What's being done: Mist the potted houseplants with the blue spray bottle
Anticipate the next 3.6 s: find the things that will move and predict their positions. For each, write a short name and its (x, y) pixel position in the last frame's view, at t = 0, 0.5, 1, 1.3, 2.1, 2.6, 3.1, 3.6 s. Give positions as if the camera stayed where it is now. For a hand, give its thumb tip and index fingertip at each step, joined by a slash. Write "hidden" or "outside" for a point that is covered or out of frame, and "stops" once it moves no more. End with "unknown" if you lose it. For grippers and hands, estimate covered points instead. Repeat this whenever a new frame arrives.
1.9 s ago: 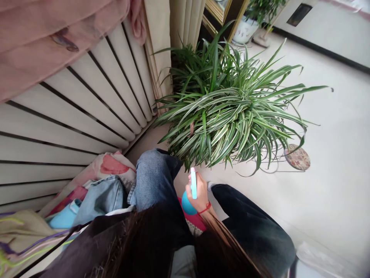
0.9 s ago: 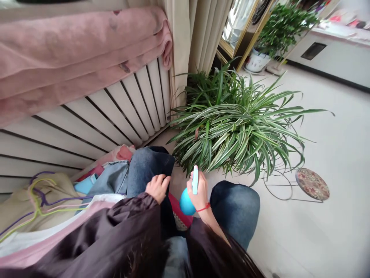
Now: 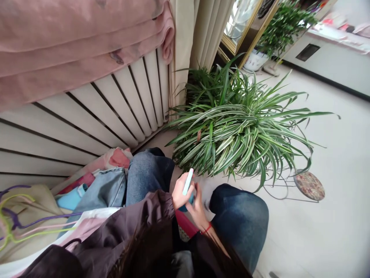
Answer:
blue spray bottle: (186, 197) (187, 197) (187, 198) (187, 198) (180, 180) (179, 182) (179, 182) (184, 176)
left hand: (193, 183)/(194, 178) (191, 184)/(192, 181) (193, 182)/(194, 180) (192, 181)/(193, 179) (185, 163)/(185, 166) (180, 165)/(181, 168) (179, 165)/(180, 168) (189, 158)/(190, 160)
right hand: (184, 200)/(195, 182) (178, 206)/(184, 190) (179, 205)/(184, 190) (178, 204)/(184, 188) (172, 193)/(179, 178) (175, 197)/(178, 178) (176, 198)/(179, 180) (176, 186)/(183, 174)

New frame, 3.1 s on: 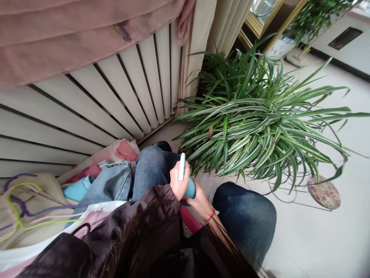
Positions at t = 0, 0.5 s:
blue spray bottle: (186, 181) (193, 175)
left hand: (188, 164)/(189, 167) (200, 157)/(200, 159)
right hand: (182, 197)/(186, 178) (183, 186)/(191, 172)

